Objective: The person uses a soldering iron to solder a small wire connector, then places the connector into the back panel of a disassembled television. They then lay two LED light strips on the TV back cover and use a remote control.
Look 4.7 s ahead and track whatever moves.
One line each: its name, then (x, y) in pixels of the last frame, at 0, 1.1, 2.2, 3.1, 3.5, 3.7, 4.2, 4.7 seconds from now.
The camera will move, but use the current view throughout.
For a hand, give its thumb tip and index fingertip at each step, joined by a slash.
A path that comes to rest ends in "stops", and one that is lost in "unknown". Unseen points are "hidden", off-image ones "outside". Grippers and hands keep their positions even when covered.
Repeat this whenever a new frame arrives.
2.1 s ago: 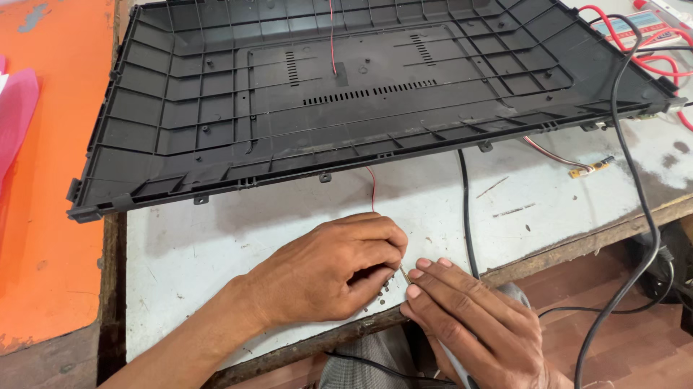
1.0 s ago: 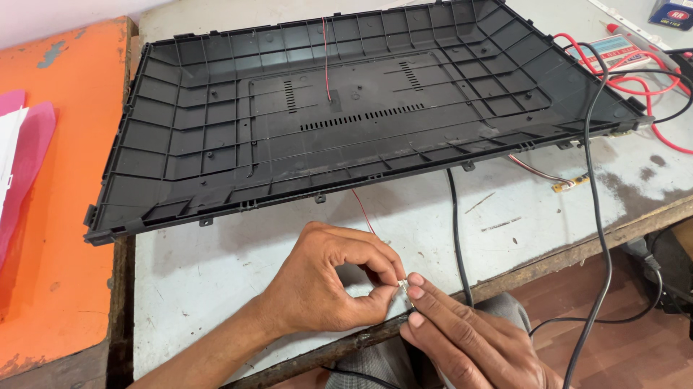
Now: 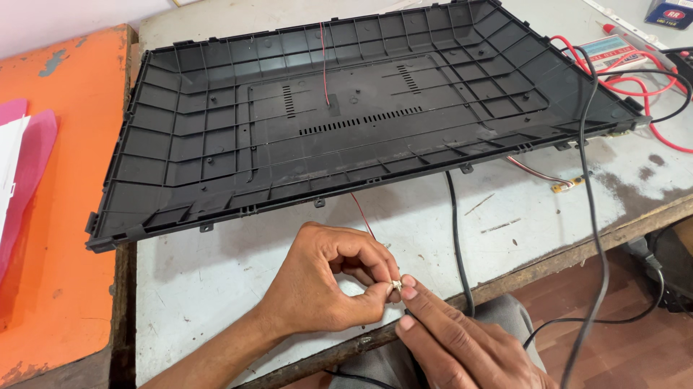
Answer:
gray pen-style soldering iron: (435, 373) (523, 293) (519, 287) (499, 274) (506, 284) (504, 283) (503, 280) (506, 323)
left hand: (382, 291)/(380, 290) (377, 298)/(375, 292) (376, 301)/(376, 300) (369, 299)/(373, 297) (364, 290)/(366, 284) (361, 290)/(366, 283) (363, 294)/(368, 288) (369, 289)/(369, 281)
right hand: (415, 322)/(416, 306) (444, 287)/(433, 282) (434, 292)/(424, 289) (432, 296)/(421, 287) (432, 287)/(424, 278) (434, 285)/(427, 279) (427, 290)/(418, 282) (417, 294)/(417, 286)

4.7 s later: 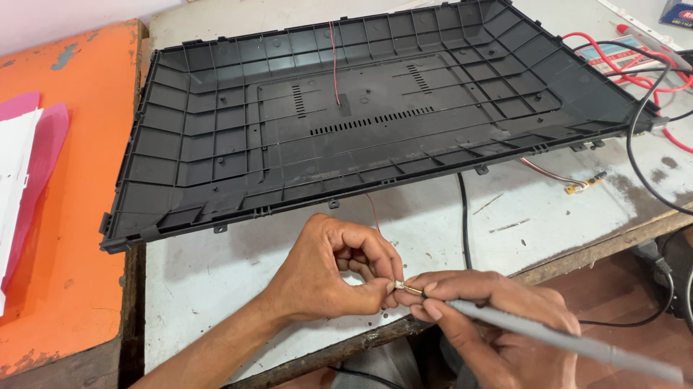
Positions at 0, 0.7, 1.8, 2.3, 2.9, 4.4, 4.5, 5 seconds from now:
gray pen-style soldering iron: (525, 327) (484, 347) (458, 349) (456, 347) (500, 307) (513, 292) (511, 293) (496, 312)
small white connector on thin red wire: (398, 284) (401, 274) (403, 266) (398, 267) (405, 260) (423, 257) (420, 258) (410, 268)
left hand: (384, 291)/(384, 283) (389, 282)/(387, 281) (397, 279)/(392, 277) (389, 279)/(393, 275) (398, 277)/(400, 270) (412, 274)/(415, 258) (408, 270)/(413, 261) (399, 276)/(406, 269)
right hand: (433, 296)/(433, 289) (420, 300)/(425, 288) (414, 296)/(430, 292) (409, 296)/(422, 292) (420, 269)/(419, 245) (428, 261)/(426, 253) (423, 263)/(423, 254) (414, 275)/(413, 265)

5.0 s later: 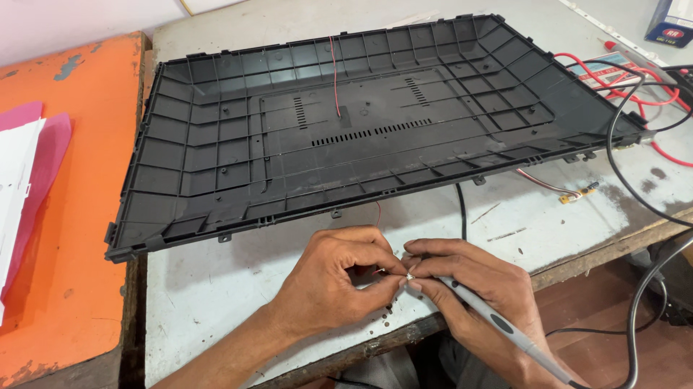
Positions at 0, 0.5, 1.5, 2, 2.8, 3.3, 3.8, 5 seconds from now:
gray pen-style soldering iron: (495, 320) (519, 325) (506, 327) (473, 353) (462, 350) (465, 347) (450, 355) (500, 344)
small white connector on thin red wire: (409, 277) (402, 279) (398, 278) (399, 277) (400, 276) (400, 277) (399, 278) (404, 289)
left hand: (399, 285)/(406, 278) (397, 287)/(398, 284) (392, 286)/(395, 282) (394, 284)/(395, 281) (395, 284)/(398, 282) (393, 289)/(397, 287) (395, 288)/(395, 284) (393, 297)/(400, 291)
right hand: (414, 283)/(413, 274) (443, 296)/(441, 270) (437, 287)/(444, 271) (425, 301)/(429, 295) (416, 306)/(421, 295) (417, 303)/(422, 297) (409, 310)/(413, 301) (443, 306)/(451, 301)

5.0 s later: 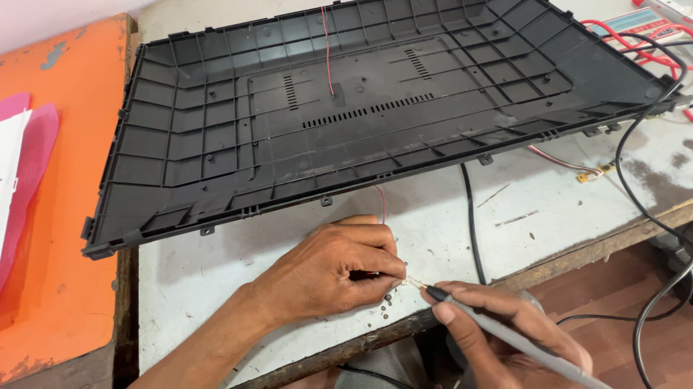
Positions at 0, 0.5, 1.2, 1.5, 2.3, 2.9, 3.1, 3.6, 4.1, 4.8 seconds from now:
gray pen-style soldering iron: (509, 336) (523, 335) (518, 339) (516, 329) (514, 327) (513, 354) (516, 349) (517, 349) (521, 338) (508, 345)
right hand: (447, 296)/(456, 291) (459, 300)/(466, 299) (455, 299)/(460, 299) (453, 295)/(455, 292) (460, 304)/(458, 300) (463, 315)/(465, 306) (459, 319)/(462, 310) (464, 320)/(462, 305) (469, 312)/(465, 305) (462, 316)/(455, 311)

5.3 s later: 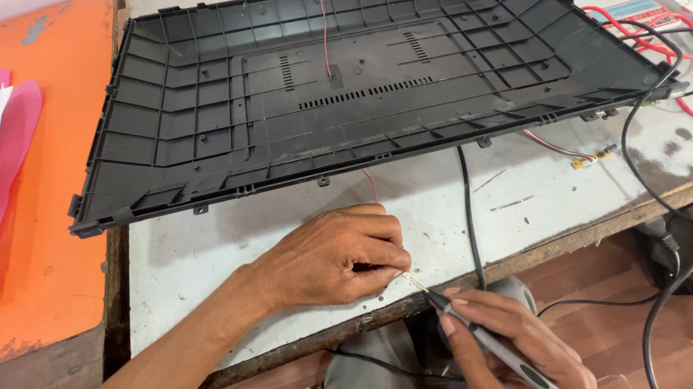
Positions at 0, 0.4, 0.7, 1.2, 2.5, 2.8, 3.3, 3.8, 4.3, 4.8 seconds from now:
gray pen-style soldering iron: (493, 345) (491, 343) (489, 343) (481, 345) (497, 343) (502, 342) (496, 343) (496, 341) (510, 333) (511, 337)
left hand: (393, 278)/(402, 276) (395, 278)/(401, 279) (390, 273)/(396, 276) (399, 275)/(401, 271) (404, 275)/(407, 269) (404, 277)/(403, 269) (403, 278)/(406, 275) (400, 275)/(401, 276) (400, 279)/(395, 272) (398, 287)/(388, 280)
right hand: (448, 311)/(456, 298) (449, 311)/(456, 300) (449, 312)/(455, 304) (447, 311)/(451, 306) (447, 313)/(447, 301) (451, 309)/(458, 299) (450, 316)/(453, 307) (439, 309)/(442, 293) (437, 302)/(440, 290) (436, 303)/(439, 295)

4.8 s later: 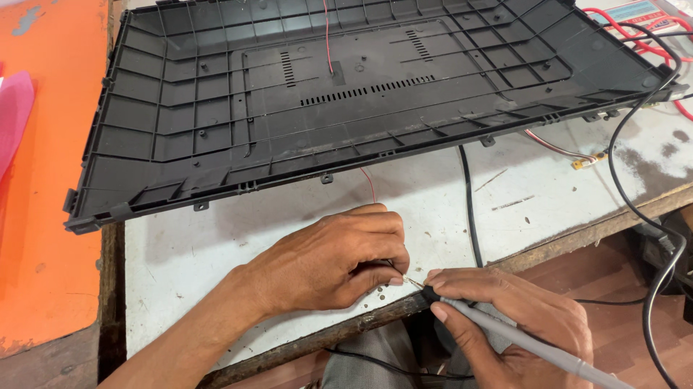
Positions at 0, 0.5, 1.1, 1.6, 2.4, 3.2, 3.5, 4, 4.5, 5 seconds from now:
gray pen-style soldering iron: (513, 336) (532, 302) (526, 293) (526, 297) (523, 305) (498, 345) (478, 359) (467, 364) (484, 352) (480, 353)
left hand: (399, 286)/(390, 279) (396, 287)/(392, 282) (400, 289)/(393, 284) (398, 287)/(400, 283) (398, 286)/(402, 281) (392, 282)/(403, 280) (390, 283)/(401, 281) (383, 278)/(405, 282) (389, 280)/(399, 281) (387, 281)/(396, 284)
right hand: (438, 302)/(440, 295) (454, 291)/(472, 285) (454, 286)/(480, 282) (454, 286)/(483, 285) (445, 288)/(476, 289) (434, 304)/(459, 308) (428, 313)/(448, 320) (427, 323)/(445, 322) (436, 318)/(464, 320) (435, 318)/(460, 322)

